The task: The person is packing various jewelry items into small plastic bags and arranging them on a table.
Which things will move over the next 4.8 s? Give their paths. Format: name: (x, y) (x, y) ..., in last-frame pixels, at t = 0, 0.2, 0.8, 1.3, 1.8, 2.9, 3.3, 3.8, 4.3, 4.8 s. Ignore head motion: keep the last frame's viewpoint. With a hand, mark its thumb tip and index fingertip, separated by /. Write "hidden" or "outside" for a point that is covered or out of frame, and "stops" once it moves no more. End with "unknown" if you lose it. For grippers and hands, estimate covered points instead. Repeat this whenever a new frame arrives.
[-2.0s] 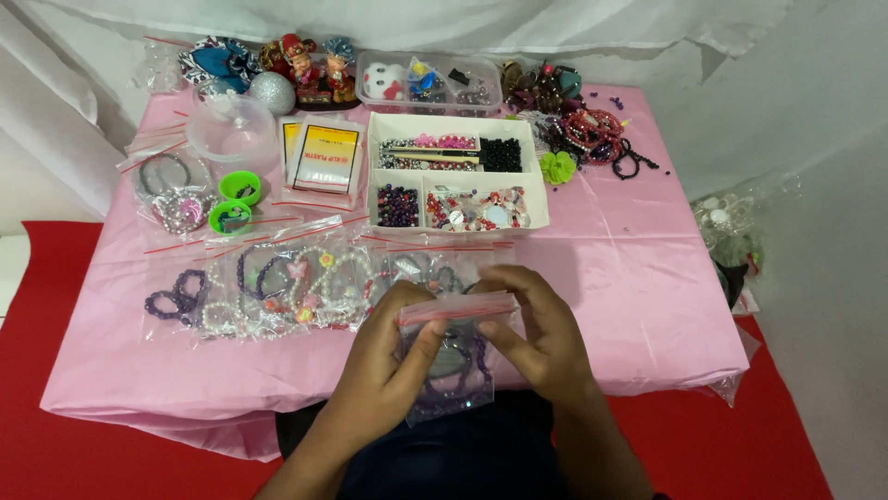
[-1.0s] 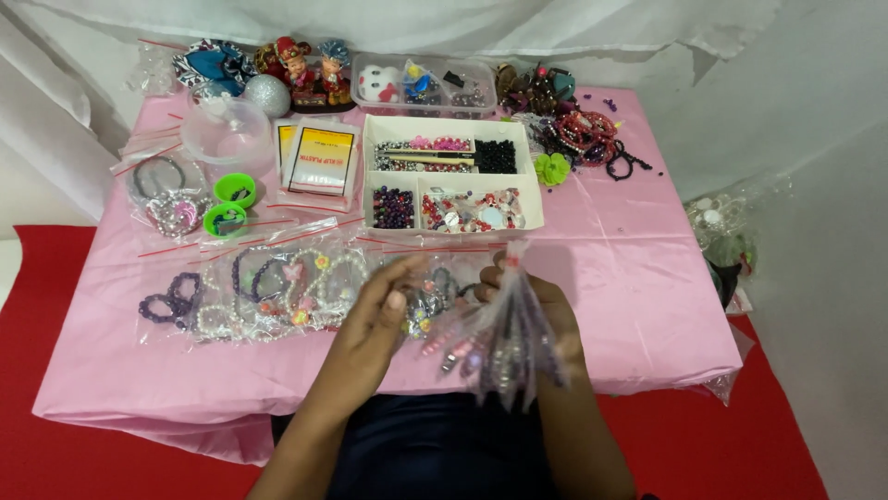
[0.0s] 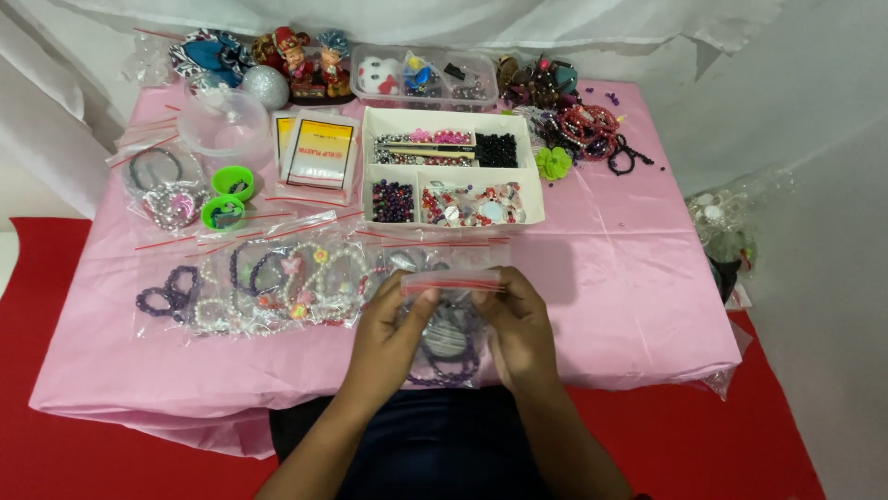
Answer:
stack of bagged bracelets: (447, 331) (417, 326) (367, 331) (375, 321) (417, 314) (441, 331) (438, 335) (440, 333) (446, 339) (446, 340)
bag with small white pearl bracelet: hidden hidden (495, 282) (526, 282) (447, 376) (443, 358) (438, 363) stops
left hand: (435, 292)/(446, 295) (398, 279)/(405, 301) (332, 272)/(350, 273) (348, 287)/(359, 290) (393, 281)/(400, 310) (426, 304)/(436, 272) (420, 295)/(424, 283) (426, 294)/(431, 286) (427, 300)/(425, 301) (426, 306)/(433, 298)
right hand: (466, 293)/(464, 284) (472, 288)/(470, 278) (481, 270)/(505, 267) (531, 264)/(539, 256) (465, 339)/(476, 325) (455, 292)/(457, 277) (454, 300)/(455, 276) (466, 300)/(465, 290) (472, 303)/(462, 304) (470, 304)/(471, 293)

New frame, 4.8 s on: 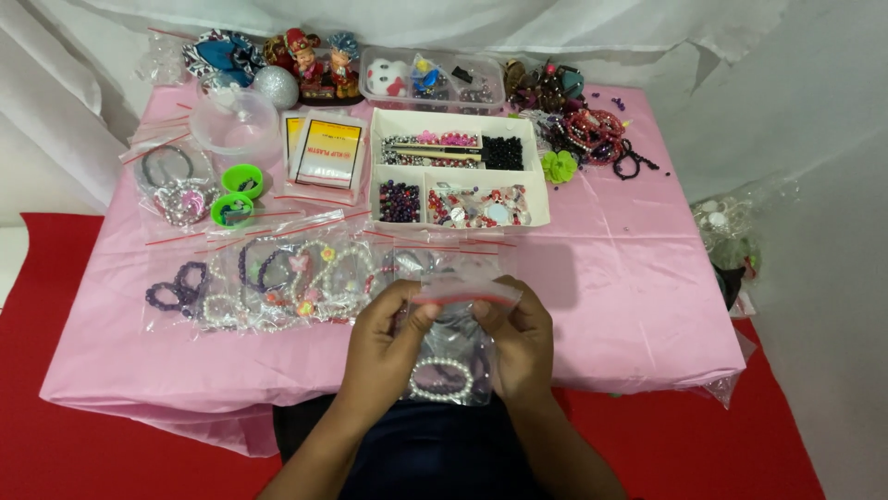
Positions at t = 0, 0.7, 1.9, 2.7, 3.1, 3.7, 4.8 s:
stack of bagged bracelets: (452, 339) (456, 341) (603, 233) (593, 219) (591, 222) (596, 215) (583, 213)
bag with small white pearl bracelet: (444, 367) (447, 366) (612, 217) (586, 200) stops
left hand: (433, 305)/(441, 297) (438, 294)/(450, 290) (579, 237)/(581, 238) (582, 230)/(602, 206) (605, 247)/(600, 192) (588, 256)/(599, 196) (541, 195)/(554, 172)
right hand: (476, 304)/(477, 294) (482, 298)/(473, 293) (615, 200)/(610, 195) (593, 188)/(592, 190) (585, 185)/(594, 193) (614, 170)/(612, 173) (584, 249)/(583, 207)

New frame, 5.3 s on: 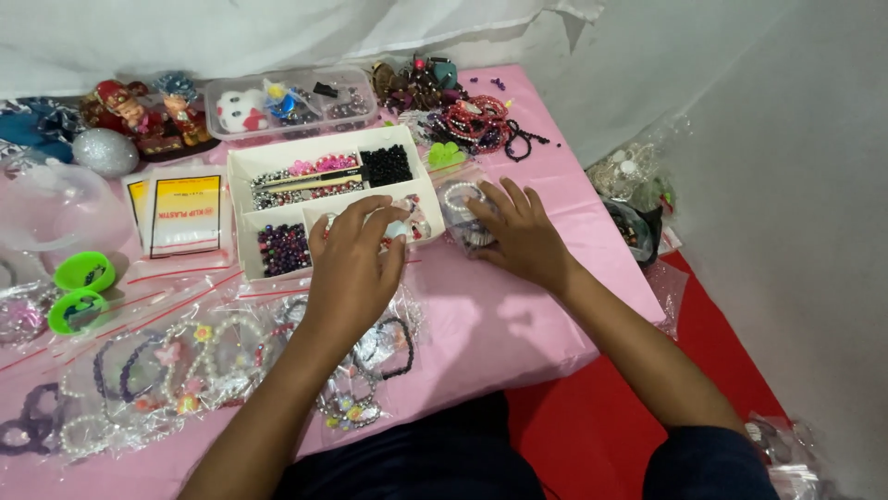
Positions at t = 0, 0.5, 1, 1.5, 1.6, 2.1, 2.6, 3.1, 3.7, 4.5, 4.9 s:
bag with silver beads and yellow flower: (350, 393) (350, 393) (350, 393) (350, 393) (350, 393) (350, 393) (350, 393) (338, 412) (348, 363) (260, 376) (276, 373)
bag with black bead necklace: (386, 342) (386, 342) (386, 342) (386, 342) (386, 342) (386, 342) (386, 342) (386, 342) (386, 340) (387, 339) (413, 312)
left hand: (400, 240)/(403, 218) (406, 253)/(411, 233) (461, 235)/(460, 199) (474, 246)/(472, 197) (475, 244)/(474, 197) (472, 245)/(466, 184) (315, 356)/(325, 335) (314, 420)/(304, 396) (300, 394)/(260, 342) (209, 363)/(229, 351) (215, 355)/(245, 350)
right hand: (467, 260)/(465, 200) (460, 249)/(463, 201) (519, 194)/(525, 186) (494, 200)/(479, 195) (493, 199)/(480, 194) (508, 189)/(499, 179) (433, 286)/(439, 295) (336, 361)/(353, 349) (352, 327)/(354, 319) (377, 342)/(402, 328) (412, 311)/(424, 309)

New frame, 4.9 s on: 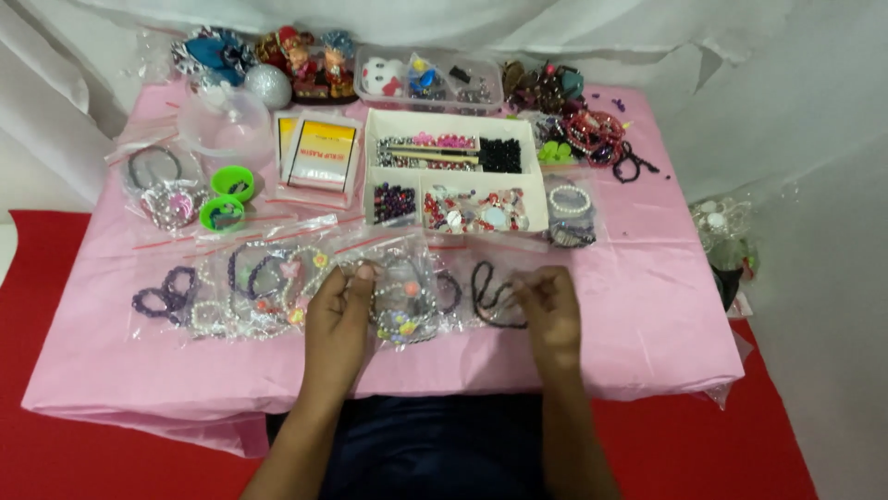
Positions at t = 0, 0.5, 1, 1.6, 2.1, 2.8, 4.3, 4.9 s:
bag with silver beads and yellow flower: (401, 297) (401, 290) (401, 291) (432, 325) (440, 327) (451, 346) (389, 338) hidden
bag with black bead necklace: (501, 289) (523, 290) (517, 294) (464, 328) (455, 342) (455, 359) (392, 353) (431, 355)
bag with silver bracelet and orange charm: hidden (474, 296) (474, 296) (474, 296) (474, 296) (474, 296) (484, 300) (486, 344)
left hand: (363, 265)/(383, 269) (402, 312)/(376, 254) (403, 320)/(379, 275) (423, 313)/(414, 280) (432, 329)/(441, 297) (430, 324)/(439, 326) (362, 314)/(351, 341) (414, 314)/(410, 321)
right hand: (517, 282)/(530, 283) (536, 278)/(538, 282) (534, 284)/(535, 282) (479, 306)/(491, 307) (469, 312)/(474, 286) (478, 309)/(482, 311) (499, 273)/(504, 279) (522, 314)/(510, 277)

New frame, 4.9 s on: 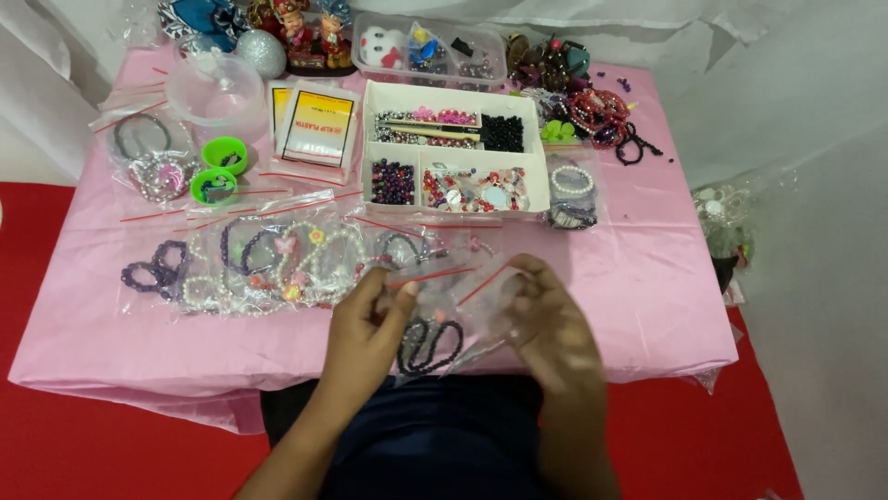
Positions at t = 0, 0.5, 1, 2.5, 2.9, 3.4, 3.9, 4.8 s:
bag with black bead necklace: (427, 335) (425, 342) (437, 339) (453, 334) (450, 333) (450, 335) (453, 337) (407, 327)
bag with silver bracelet and orange charm: (488, 322) (465, 337) (476, 334) (466, 346) (465, 344) (461, 347) (466, 346) (415, 340)
left hand: (412, 293)/(408, 299) (419, 291)/(422, 299) (434, 293)/(436, 298) (433, 297)/(413, 248) (435, 299)/(438, 261) (430, 298)/(436, 291) (444, 313)/(450, 294) (384, 286)/(396, 287)
right hand: (523, 294)/(512, 257) (462, 305)/(481, 262) (477, 288)/(497, 290) (481, 293)/(466, 280) (483, 293)/(468, 282) (482, 292)/(469, 292) (482, 297)/(471, 294) (529, 247)/(531, 241)

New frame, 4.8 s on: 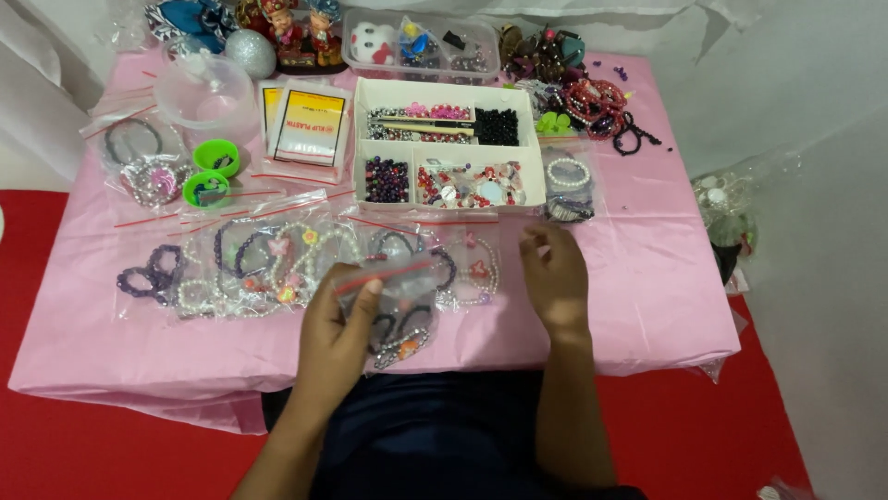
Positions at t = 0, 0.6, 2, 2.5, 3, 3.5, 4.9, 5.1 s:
bag with black bead necklace: (398, 325) (427, 335) (419, 335) (418, 342) hidden hidden hidden hidden
bag with silver bracelet and orange charm: (400, 340) (429, 351) hidden hidden hidden hidden hidden hidden
bag with pearls and pink and red charms: (470, 268) (478, 265) (460, 313) (448, 323) (452, 326) (450, 330) stops
left hand: (374, 284)/(387, 285) (412, 302)/(419, 298) (410, 294)/(421, 284) (422, 294)/(439, 265) (431, 286)/(434, 281) (434, 293)/(437, 288) (428, 286)/(439, 292) (425, 286)/(435, 291)
right hand: (524, 241)/(526, 234) (486, 242)/(495, 229) (483, 275)/(480, 268) (454, 285)/(459, 260) (457, 283)/(455, 273) (471, 281)/(460, 284) (466, 289)/(459, 253) (466, 292)/(456, 288)

